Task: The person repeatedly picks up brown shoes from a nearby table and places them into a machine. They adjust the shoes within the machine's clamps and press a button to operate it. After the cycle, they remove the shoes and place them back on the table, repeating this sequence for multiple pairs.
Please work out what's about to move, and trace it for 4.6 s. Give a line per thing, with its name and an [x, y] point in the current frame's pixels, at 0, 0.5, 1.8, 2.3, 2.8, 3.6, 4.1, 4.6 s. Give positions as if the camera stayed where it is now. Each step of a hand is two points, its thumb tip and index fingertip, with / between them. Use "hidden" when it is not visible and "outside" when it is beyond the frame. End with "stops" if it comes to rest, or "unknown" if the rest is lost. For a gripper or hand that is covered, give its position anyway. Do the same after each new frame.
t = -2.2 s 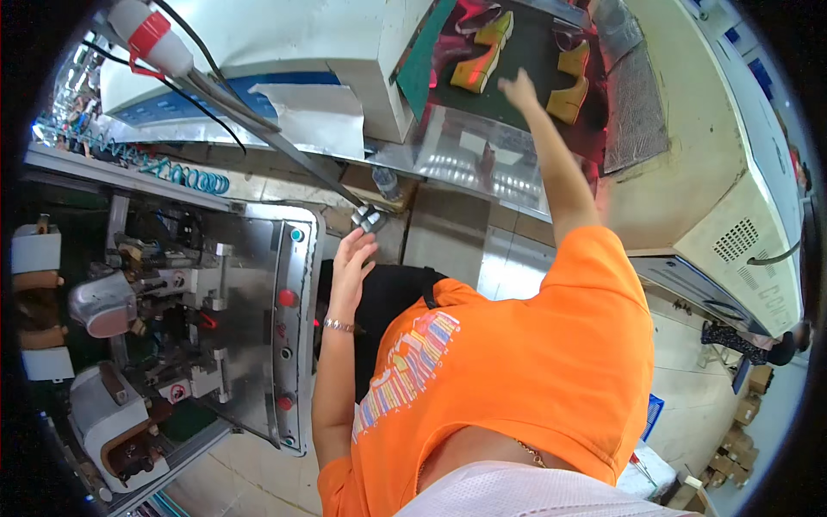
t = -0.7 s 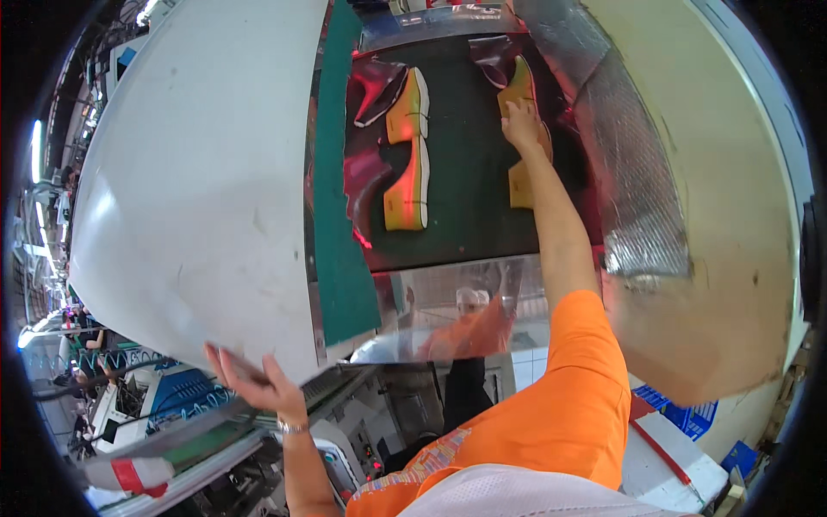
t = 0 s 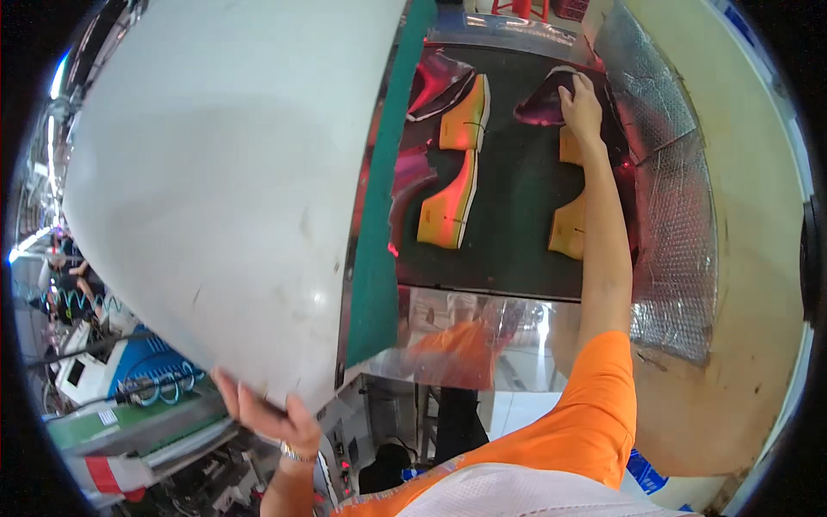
brown leather boot upper: [548, 98] outside outside outside outside outside outside outside
left hand: [285, 395]/[236, 380] outside/[414, 502] outside outside outside outside outside outside
right hand: [564, 88]/[575, 76] outside [314, 399]/[311, 392] [320, 412]/[317, 404] outside [167, 504]/[170, 504] outside/[221, 513] [210, 482]/[211, 482]

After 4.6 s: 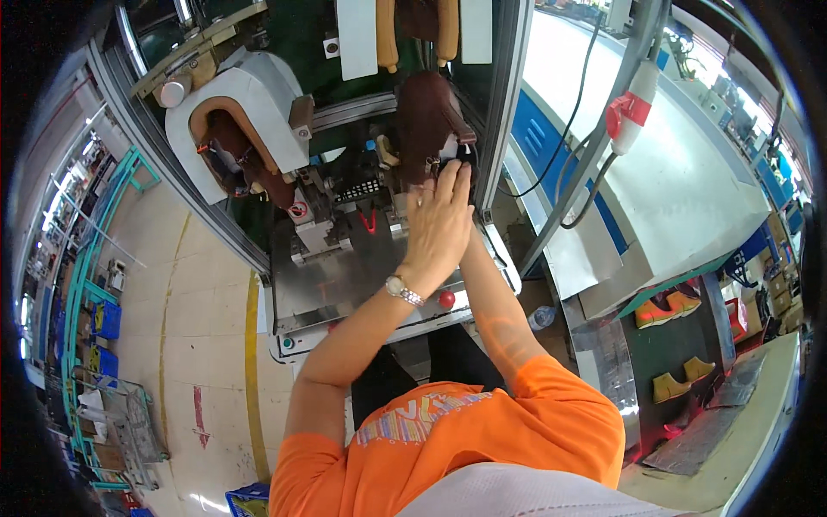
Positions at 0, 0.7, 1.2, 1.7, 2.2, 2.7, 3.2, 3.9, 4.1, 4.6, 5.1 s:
brown leather boot upper: [239, 162] [239, 162] [239, 162] [239, 162] [239, 162] [239, 162] [239, 162] [245, 162] [245, 160] [263, 142] [257, 137]
left hand: [468, 209]/[465, 168] [446, 217]/[461, 179] [444, 229]/[452, 186] [443, 221]/[472, 182] [441, 232]/[466, 190] [379, 234]/[383, 205] [233, 193]/[217, 182] [201, 146]/[197, 147] [210, 152]/[206, 152] [261, 193]/[254, 173] [262, 203]/[258, 175]
right hand: [451, 173]/[437, 171] [443, 170]/[429, 175] [435, 167]/[423, 163] [439, 179]/[431, 176] [437, 173]/[428, 170] [484, 210]/[489, 203] [506, 280]/[528, 264] [475, 271]/[477, 253] [402, 267]/[395, 250] [309, 186]/[303, 189] [307, 193]/[305, 195]

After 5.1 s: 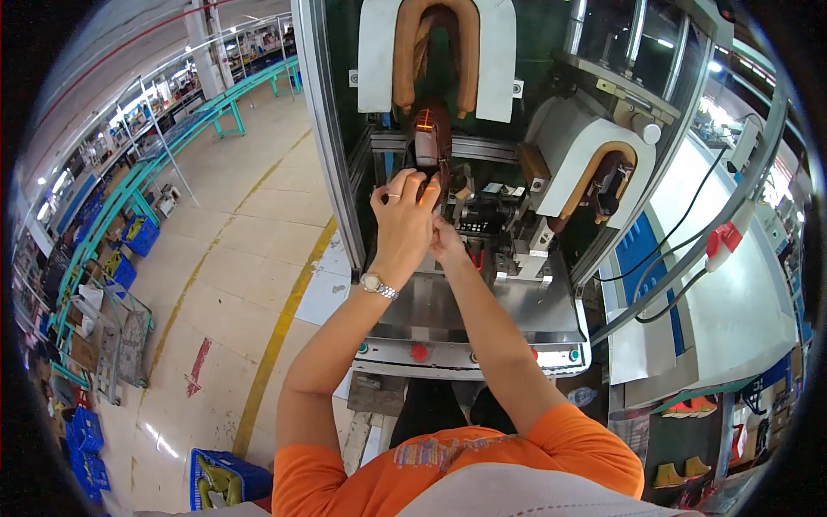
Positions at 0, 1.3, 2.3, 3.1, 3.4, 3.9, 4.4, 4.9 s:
brown leather boot upper: [430, 142] [434, 146] [428, 162] stops
left hand: [424, 209]/[434, 182] [432, 213]/[440, 181] [329, 330]/[321, 327] [320, 335]/[315, 331] [326, 340]/[321, 335] [365, 351]/[354, 338] [418, 380]/[414, 354] [412, 365]/[404, 344]
right hand: [432, 213]/[429, 214] [440, 210]/[436, 212] [579, 343]/[582, 345] [575, 346]/[579, 346] [580, 349]/[584, 349] stops

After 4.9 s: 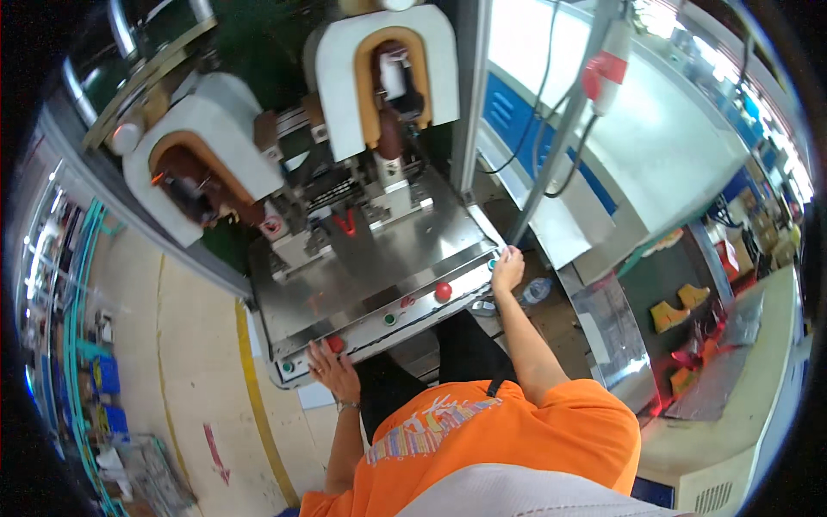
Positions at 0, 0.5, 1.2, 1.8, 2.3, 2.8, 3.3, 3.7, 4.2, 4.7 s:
brown leather boot upper: [394, 90] [394, 90] [394, 90] [394, 90] [394, 90] [394, 90] [382, 127] [527, 312] [679, 281] [680, 252]
left hand: [343, 356]/[323, 342] [341, 353]/[321, 341] [340, 350]/[316, 338] [339, 353]/[318, 339] [332, 345]/[310, 330] [429, 274]/[412, 237] [466, 256]/[437, 221] [518, 293]/[529, 290] [473, 321]/[474, 314] [262, 293]/[253, 279]
right hand: [505, 250]/[510, 247] [512, 224]/[517, 215] [544, 202]/[537, 198] [534, 195]/[528, 189] [501, 139]/[506, 116] [454, 98]/[444, 78] [447, 297]/[449, 246] [565, 357]/[573, 319] [687, 264]/[702, 272] [548, 281]/[543, 278]

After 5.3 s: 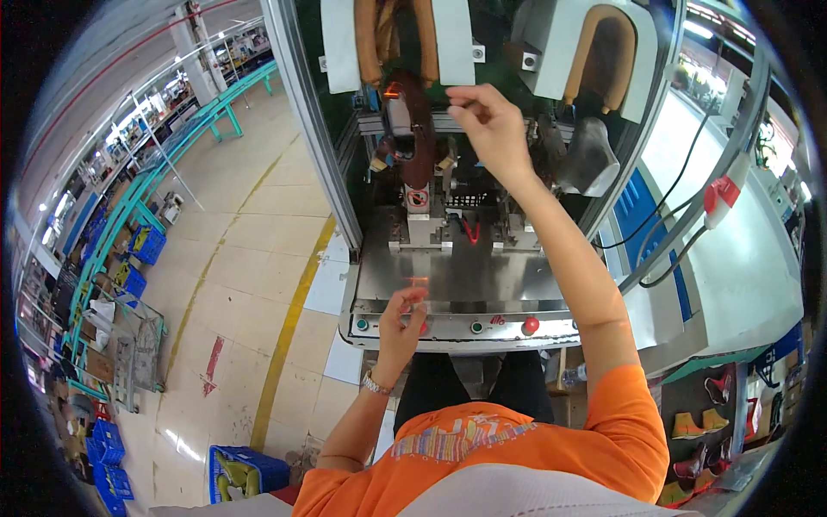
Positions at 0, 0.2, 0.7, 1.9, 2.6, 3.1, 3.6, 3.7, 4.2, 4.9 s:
brown leather boot upper: [411, 129] [408, 135] [457, 217] [685, 383] stops
brown leather boot upper: [690, 463] [690, 463] [690, 463] [690, 463] [700, 451] [701, 416] [657, 326] [630, 315] [535, 313] [521, 310]
left hand: [423, 305]/[423, 293] [420, 298]/[417, 281] [397, 271]/[392, 242] [515, 352]/[518, 354] [340, 318]/[355, 327] [492, 350]/[503, 367] [550, 272]/[583, 279] [523, 263]/[559, 266] [470, 285]/[501, 290] [468, 282]/[478, 269]
right hand: [454, 114]/[453, 97] [405, 99]/[399, 84] [519, 136]/[516, 122] [678, 405]/[683, 409] [691, 450]/[679, 453] [729, 449]/[713, 430] [543, 417]/[549, 364] [530, 413]/[529, 360] [517, 270]/[527, 234] [521, 286]/[510, 274]

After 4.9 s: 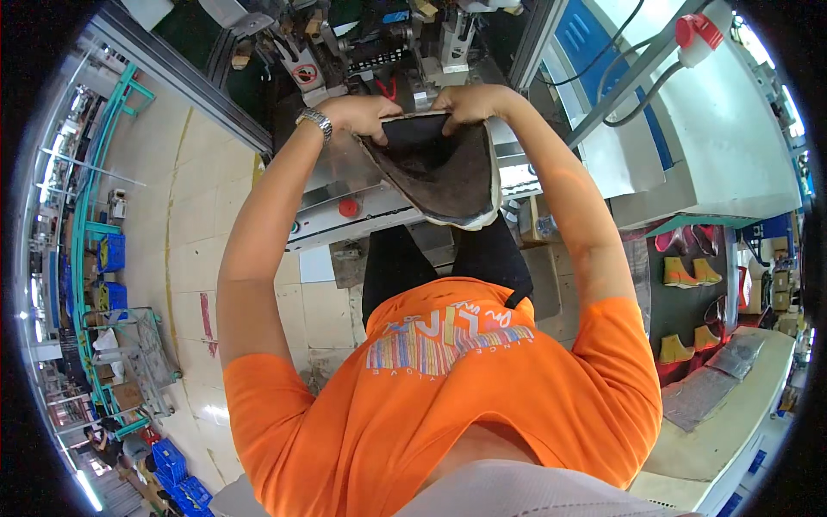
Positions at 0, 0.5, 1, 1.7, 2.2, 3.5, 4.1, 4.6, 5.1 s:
brown leather boot upper: [437, 165] [441, 189] [443, 175] [447, 180] [436, 164] [143, 202] [175, 46] [195, 37] [223, 19]
left hand: [382, 146]/[394, 128] [398, 130]/[393, 132] [383, 118]/[383, 112] [384, 101]/[384, 94] [387, 106]/[388, 90] [317, 68]/[341, 55] [194, 22]/[205, 11] [220, 11]/[228, 5] outside
right hand: [450, 136]/[435, 125] [423, 141]/[422, 121] [431, 116]/[420, 108] [423, 110]/[409, 96] [418, 101]/[415, 85] [335, 27]/[297, 38] outside outside outside

